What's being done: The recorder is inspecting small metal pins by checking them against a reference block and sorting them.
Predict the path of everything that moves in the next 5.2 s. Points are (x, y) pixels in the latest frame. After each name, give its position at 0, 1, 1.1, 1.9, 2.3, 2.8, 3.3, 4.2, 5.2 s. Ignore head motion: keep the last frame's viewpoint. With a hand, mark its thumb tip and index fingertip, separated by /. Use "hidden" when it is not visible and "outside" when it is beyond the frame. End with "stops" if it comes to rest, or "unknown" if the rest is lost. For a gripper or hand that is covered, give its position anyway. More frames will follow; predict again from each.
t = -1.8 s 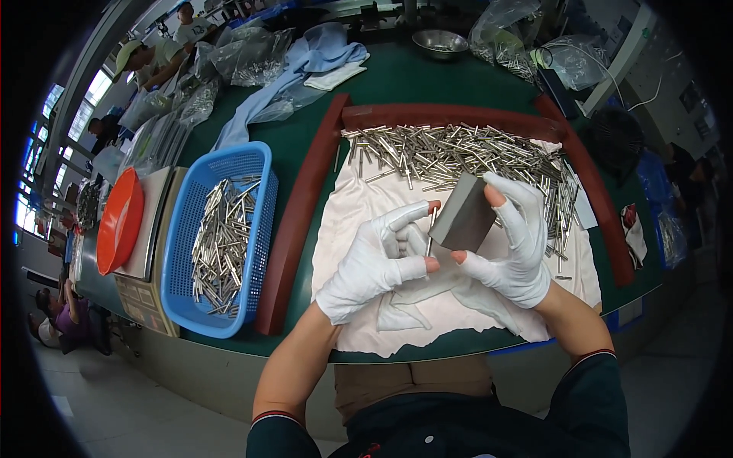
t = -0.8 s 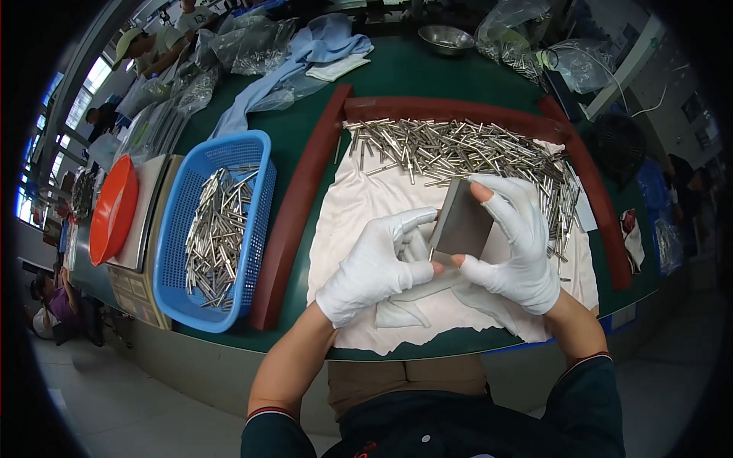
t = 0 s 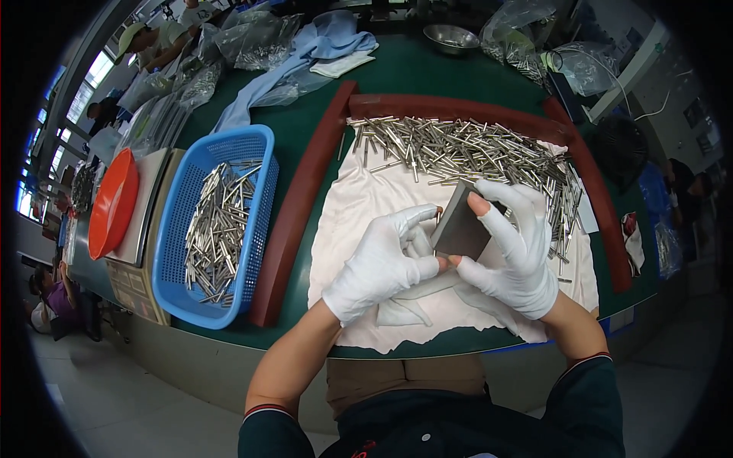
dark gray rectangular block: (463, 223) (477, 205) (476, 206) (476, 215) (476, 215) (475, 211) (470, 224) (479, 217) (480, 215)
left hand: (444, 265)/(433, 215) (446, 256)/(439, 201) (446, 255)/(439, 200) (446, 253)/(436, 200) (448, 256)/(437, 203) (446, 256)/(428, 198) (441, 256)/(430, 197) (449, 265)/(437, 201) (445, 261)/(433, 198)
right hand: (466, 255)/(465, 198) (468, 241)/(500, 168) (468, 243)/(499, 170) (467, 246)/(499, 178) (465, 247)/(495, 183) (469, 241)/(482, 208) (465, 244)/(490, 216) (466, 246)/(493, 213) (465, 246)/(493, 208)

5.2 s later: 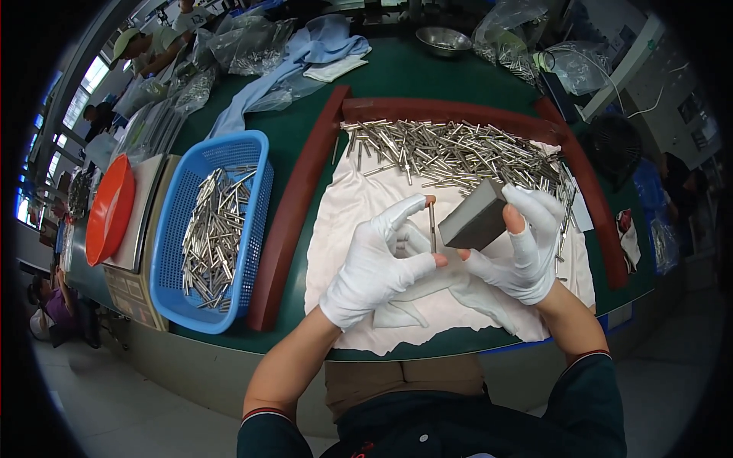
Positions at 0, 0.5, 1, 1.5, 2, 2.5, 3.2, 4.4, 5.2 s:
right hand: (459, 247)/(486, 208) (462, 245)/(490, 203) (458, 246)/(490, 202) (460, 247)/(494, 199) (463, 245)/(494, 196) (461, 243)/(482, 202) (471, 238)/(503, 175) (466, 243)/(496, 170) (459, 250)/(490, 169)

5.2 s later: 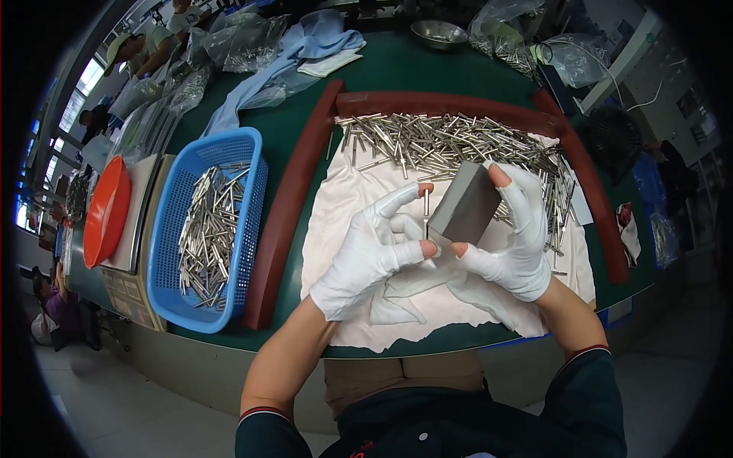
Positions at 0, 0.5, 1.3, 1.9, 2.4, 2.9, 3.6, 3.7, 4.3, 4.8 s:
right hand: (457, 246)/(486, 163) (454, 243)/(483, 162) (458, 242)/(487, 162) (456, 237)/(491, 163) (459, 232)/(494, 155) (448, 239)/(480, 163) (455, 238)/(483, 164) (453, 240)/(473, 168) (455, 240)/(473, 171) (460, 235)/(479, 163)

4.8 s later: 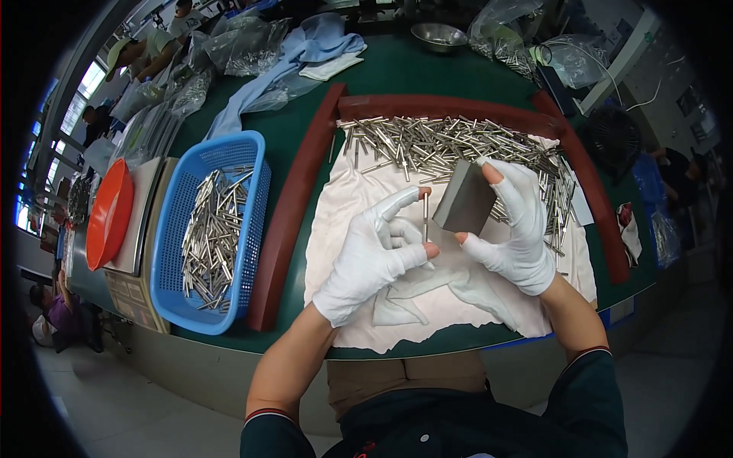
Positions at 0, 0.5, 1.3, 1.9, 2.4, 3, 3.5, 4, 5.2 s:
dark gray rectangular block: (465, 198) (457, 205) (453, 208) (478, 187) (460, 200) (480, 180) (492, 174) (489, 176) (495, 172)
small metal pin: (426, 218) (428, 238) (433, 248) (420, 212) (426, 217) (413, 207) (405, 203) (398, 201) (244, 162)
left hand: (435, 255)/(420, 197) (438, 260)/(427, 203) (440, 258)/(430, 204) (432, 244)/(413, 187) (441, 250)/(419, 194) (421, 239)/(404, 185) (419, 229)/(397, 190) (402, 223)/(388, 196) (237, 180)/(223, 176)
right hand: (462, 237)/(480, 165) (457, 245)/(470, 173) (456, 245)/(471, 176) (472, 225)/(499, 153) (458, 234)/(476, 170) (469, 217)/(501, 148) (480, 205)/(515, 143) (479, 207)/(510, 143) (483, 200)/(515, 140)

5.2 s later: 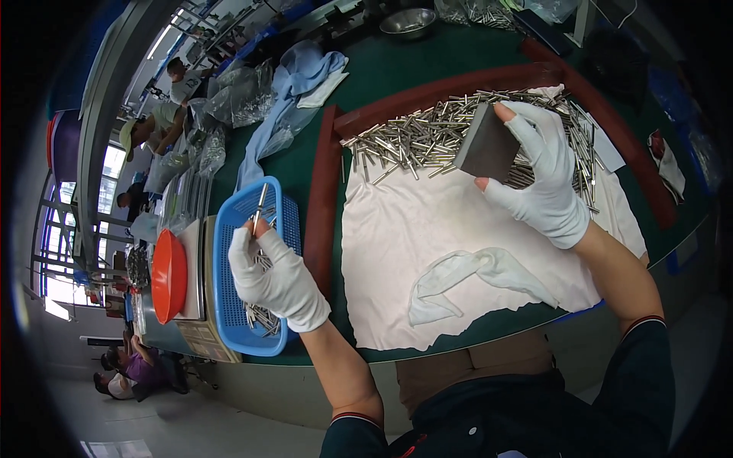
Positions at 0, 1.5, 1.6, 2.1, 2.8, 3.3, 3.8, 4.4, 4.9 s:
dark gray rectangular block: (488, 144) (494, 138) (485, 153) (467, 173) (467, 180) (466, 179) stops
small metal pin: hidden (404, 156) (423, 177) (439, 198) (442, 203) (440, 205) (445, 209) (446, 217) (452, 223)
left hand: (258, 226)/(245, 226) (393, 174)/(393, 169) (410, 200)/(408, 191) (441, 225)/(428, 187) (451, 235)/(437, 182) (451, 238)/(436, 182) (453, 239)/(441, 185) (453, 242)/(448, 193) (461, 246)/(456, 196)
right hand: (491, 176)/(492, 105) (489, 167)/(503, 96) (482, 186)/(493, 112) (473, 213)/(468, 136) (476, 218)/(466, 138) (475, 219)/(469, 134) (474, 220)/(469, 136) (470, 225)/(464, 136) (468, 229)/(464, 138)

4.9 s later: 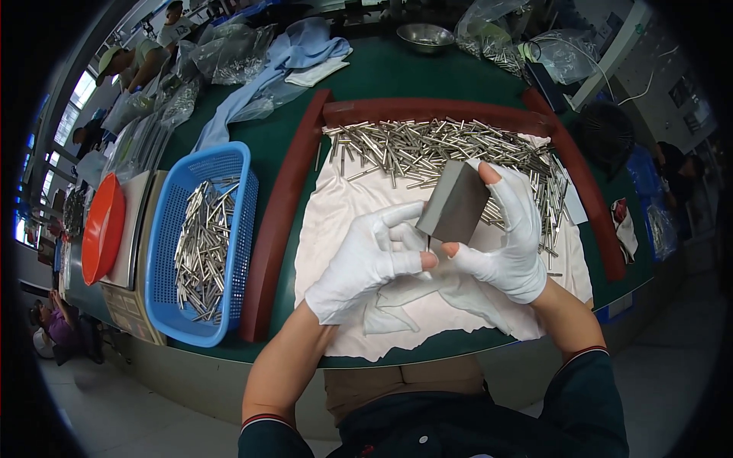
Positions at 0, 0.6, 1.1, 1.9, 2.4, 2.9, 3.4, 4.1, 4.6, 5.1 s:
dark gray rectangular block: (452, 203) (451, 208) (448, 211) (451, 205) (456, 205) (454, 208) (453, 205) (460, 211) (458, 209) (470, 200)
small metal pin: (429, 240) (430, 247) (429, 251) (428, 239) (433, 241) (436, 249) (439, 255) (432, 241) (433, 244) (425, 218)
left hand: (438, 265)/(435, 215) (436, 266)/(430, 213) (434, 267)/(429, 213) (438, 258)/(423, 202) (436, 262)/(426, 205) (441, 272)/(435, 211) (444, 270)/(440, 212) (439, 269)/(434, 208) (440, 267)/(435, 209) (433, 254)/(423, 195)
right hand: (444, 249)/(472, 164) (444, 249)/(472, 169) (442, 251)/(468, 173) (446, 242)/(472, 171) (446, 246)/(480, 171) (444, 252)/(476, 171) (445, 248)/(480, 168) (446, 252)/(479, 170) (448, 250)/(481, 172) (457, 241)/(495, 161)

